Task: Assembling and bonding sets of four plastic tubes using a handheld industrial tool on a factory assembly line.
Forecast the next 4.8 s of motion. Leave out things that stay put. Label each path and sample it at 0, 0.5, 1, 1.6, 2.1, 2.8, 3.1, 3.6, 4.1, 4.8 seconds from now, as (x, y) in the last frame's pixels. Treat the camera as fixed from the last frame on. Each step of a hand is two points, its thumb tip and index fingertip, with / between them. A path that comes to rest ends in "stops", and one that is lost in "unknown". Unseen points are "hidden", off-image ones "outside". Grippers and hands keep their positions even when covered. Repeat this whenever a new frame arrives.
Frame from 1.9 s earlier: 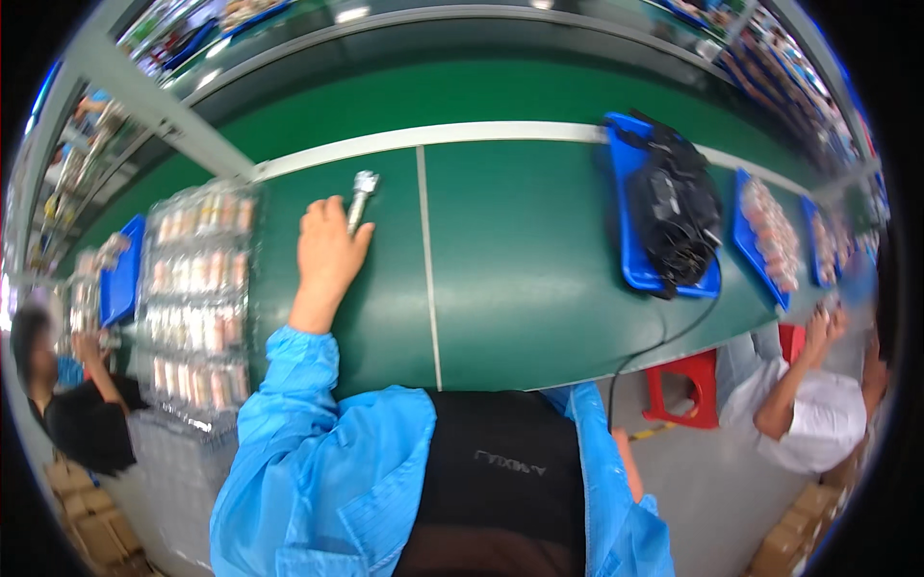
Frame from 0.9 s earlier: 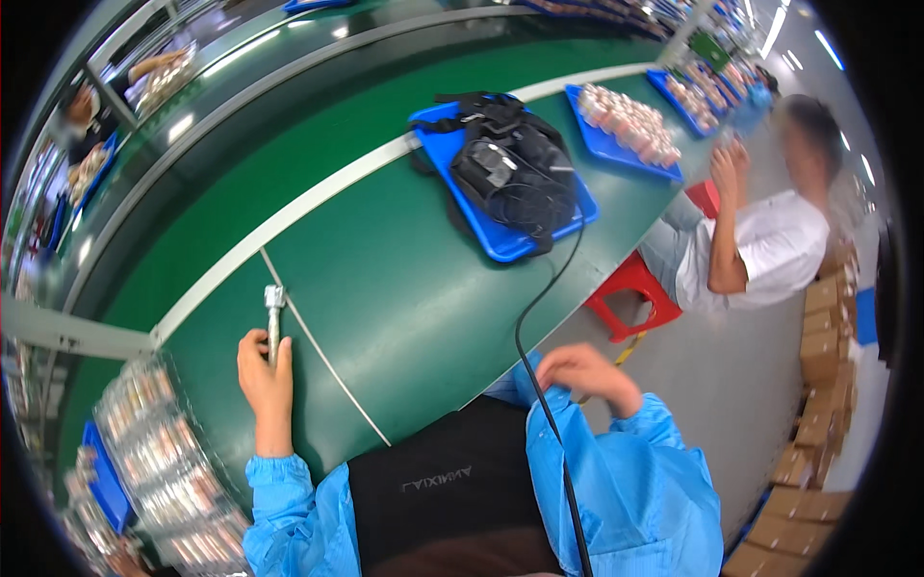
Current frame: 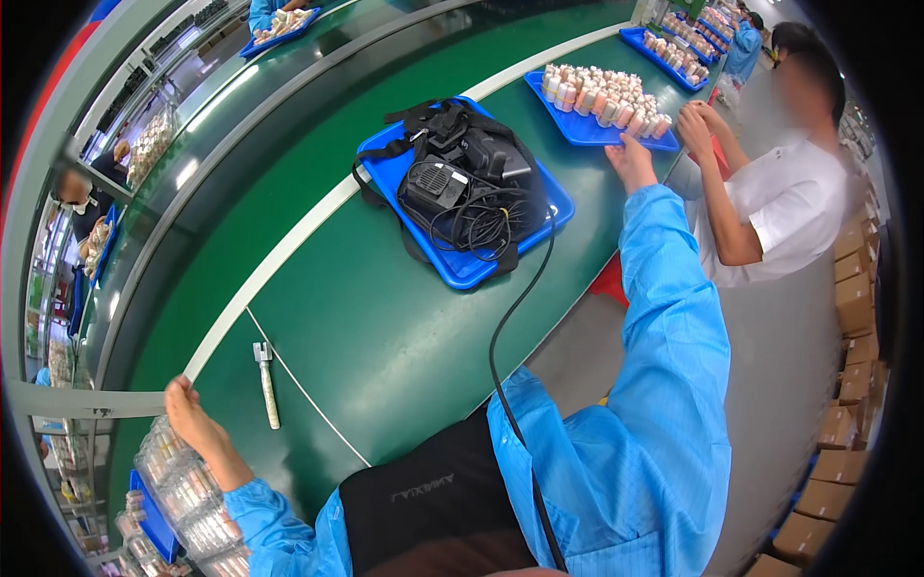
white-handled hand tool: (267, 387) (267, 387) (267, 387) (267, 387) (267, 387) (272, 384) (311, 398) (373, 256) (367, 266) (369, 264)
blue tray of tube bundles: (602, 111) (598, 117) (594, 105) (472, 59) (262, 254) (239, 298) (243, 304) (281, 335) (277, 338) (266, 361)
rubber-banded tube bundle: hidden hidden hidden hidden (285, 244) (246, 295) (250, 298) (299, 340) (290, 358) (286, 353)
rubber-banded tube bundle: hidden hidden hidden hidden (219, 303) (210, 348) (213, 349) (254, 378) (251, 389) (251, 389)
left hand: (175, 384)/(184, 378) (504, 101)/(500, 106) (542, 92)/(520, 98) (398, 88)/(400, 71) (188, 328)/(188, 310) (193, 372)/(193, 360) (199, 375)/(200, 362) (225, 393)/(224, 375) (208, 400)/(197, 394) (289, 369)/(262, 358)
right hand: (620, 130)/(618, 136) (614, 140)/(605, 143) (619, 136)/(614, 137) (526, 93)/(512, 105) (612, 204)/(598, 201) (291, 401)/(270, 399) (316, 400)/(306, 401) (355, 267)/(357, 261) (348, 282)/(353, 272) (346, 278)/(354, 264)

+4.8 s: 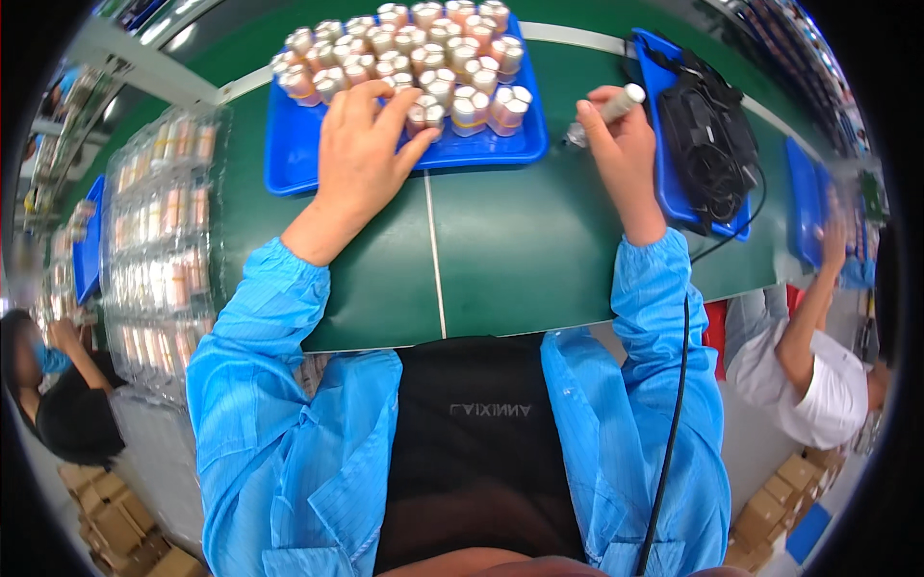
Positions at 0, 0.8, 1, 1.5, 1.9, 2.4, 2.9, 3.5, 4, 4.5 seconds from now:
white-handled hand tool: (603, 114) (639, 140) (599, 160) (566, 182) (553, 166) (567, 167) (591, 160) (568, 170) (558, 177) (589, 157)
rubber-banded tube bundle: (424, 117) (477, 184) (479, 193) (489, 191) stops
left hand: (428, 133)/(416, 94) (496, 218)/(483, 163) (493, 225)/(485, 171) (497, 223)/(496, 170) (495, 217)/(496, 168) (493, 214)/(495, 168) (495, 224)/(500, 173) (495, 219)/(499, 173) (491, 220)/(499, 173) (491, 221)/(493, 168)
right hand: (581, 104)/(592, 101) (646, 111)/(643, 112) (589, 140)/(589, 135) (543, 165)/(552, 159) (516, 157)/(534, 152) (542, 146)/(549, 145) (580, 135)/(581, 136) (536, 145)/(544, 157) (522, 153)/(537, 163) (574, 121)/(565, 138)

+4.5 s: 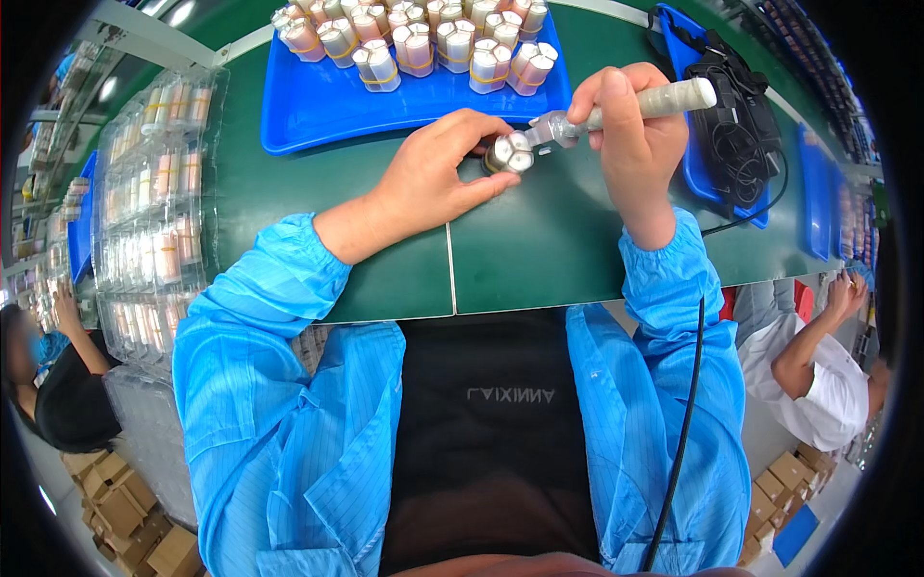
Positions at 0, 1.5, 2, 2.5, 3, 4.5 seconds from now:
white-handled hand tool: (628, 111) (612, 98) (576, 135) (559, 155) (555, 155) (606, 153)
rubber-banded tube bundle: (508, 153) (481, 127) (459, 96) (89, 186) hidden hidden
rubber-banded tube bundle: (375, 66) (375, 66) (375, 66) (375, 66) (375, 66) (494, 163)
left hand: (508, 182)/(511, 125) (460, 97)/(507, 94) (427, 69)/(472, 62) (96, 166)/(87, 170) (155, 97)/(138, 108) (514, 199)/(497, 143)
right hand: (608, 74)/(596, 93) (605, 59)/(592, 90) (552, 110)/(558, 128) (525, 135)/(544, 147) (520, 135)/(544, 147) (566, 138)/(573, 135)

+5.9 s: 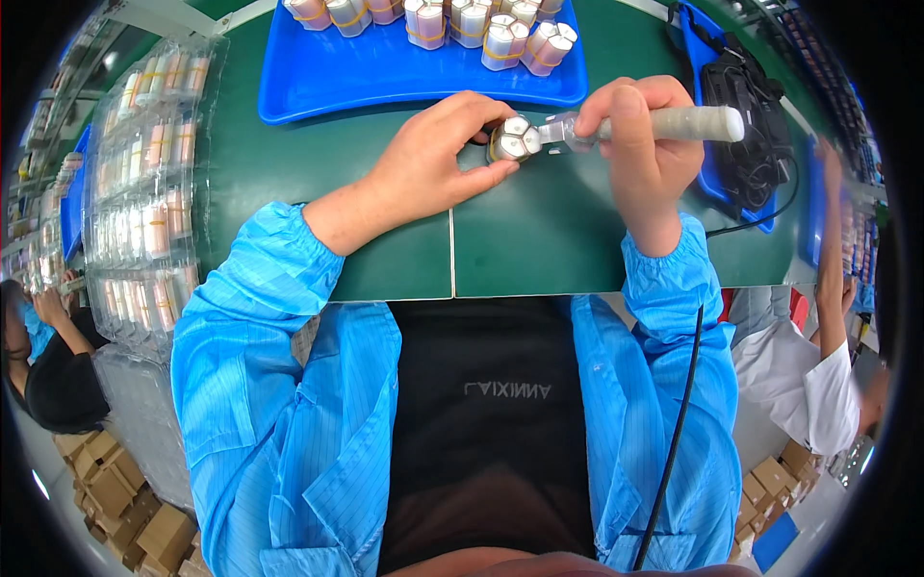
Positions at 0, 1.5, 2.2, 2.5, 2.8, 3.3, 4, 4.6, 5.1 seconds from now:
white-handled hand tool: (642, 125) (642, 114) (612, 130) (663, 95) (599, 105) (593, 108) (594, 106) (592, 102) (581, 116)
rubber-banded tube bundle: (515, 140) (511, 137) (511, 136) (500, 121) (479, 96) (468, 111) (475, 111) (461, 117) (296, 1)
left hand: (512, 168)/(514, 119) (509, 168)/(511, 112) (511, 163)/(523, 112) (497, 126)/(509, 85) (451, 75)/(489, 72) (436, 73)/(505, 79) (463, 98)/(497, 86) (480, 116)/(484, 99) outside
right hand: (614, 93)/(614, 100) (634, 74)/(620, 87) (558, 103)/(574, 109) (671, 57)/(644, 76) (565, 82)/(570, 99) (553, 89)/(567, 99) (552, 88)/(563, 103) (550, 88)/(562, 104) (546, 94)/(561, 110)

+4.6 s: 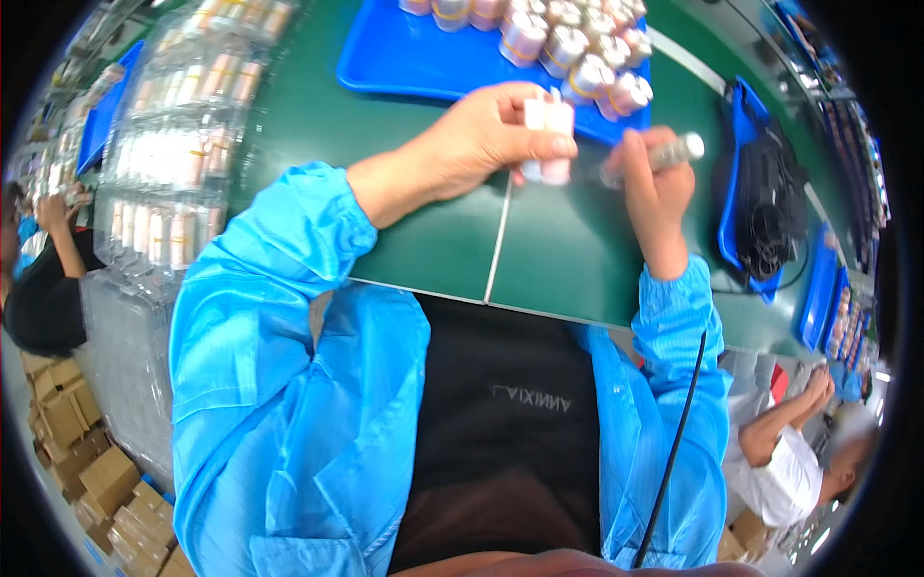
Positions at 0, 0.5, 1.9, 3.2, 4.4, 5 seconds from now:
white-handled hand tool: (653, 159) (640, 168) (642, 164) (637, 164) (647, 153) (708, 174)
rubber-banded tube bundle: (547, 140) outside hidden hidden hidden hidden
rubber-banded tube bundle: hidden hidden outside outside (587, 178) (580, 169)
left hand: (568, 145)/(567, 130) outside outside outside (577, 207)/(613, 167) (580, 205)/(586, 153)
right hand: (621, 136)/(626, 154) (615, 140)/(623, 158) (617, 138)/(625, 152) (610, 138)/(622, 153) (619, 139)/(634, 148) (709, 146)/(697, 146)

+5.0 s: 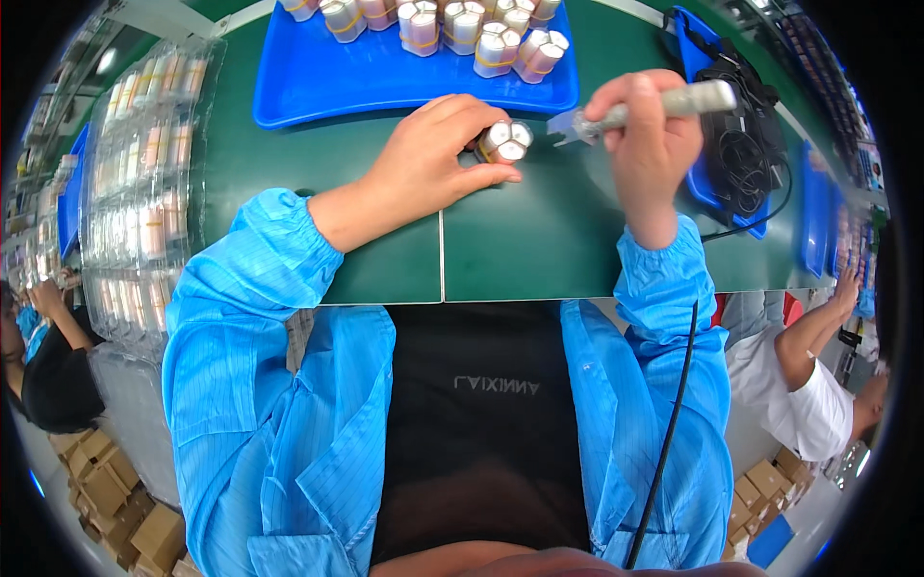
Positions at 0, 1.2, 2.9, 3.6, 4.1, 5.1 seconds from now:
white-handled hand tool: (642, 111) (627, 139) (619, 124) (623, 121) (656, 110) (616, 119)
left hand: (514, 180)/(506, 125) (517, 172)/(526, 118) (520, 173)/(532, 118) stops
right hand: (635, 79)/(622, 83) (592, 109)/(596, 114) (592, 92)/(589, 105) (600, 94)/(595, 105) (663, 78)/(642, 89) (593, 95)/(588, 105)

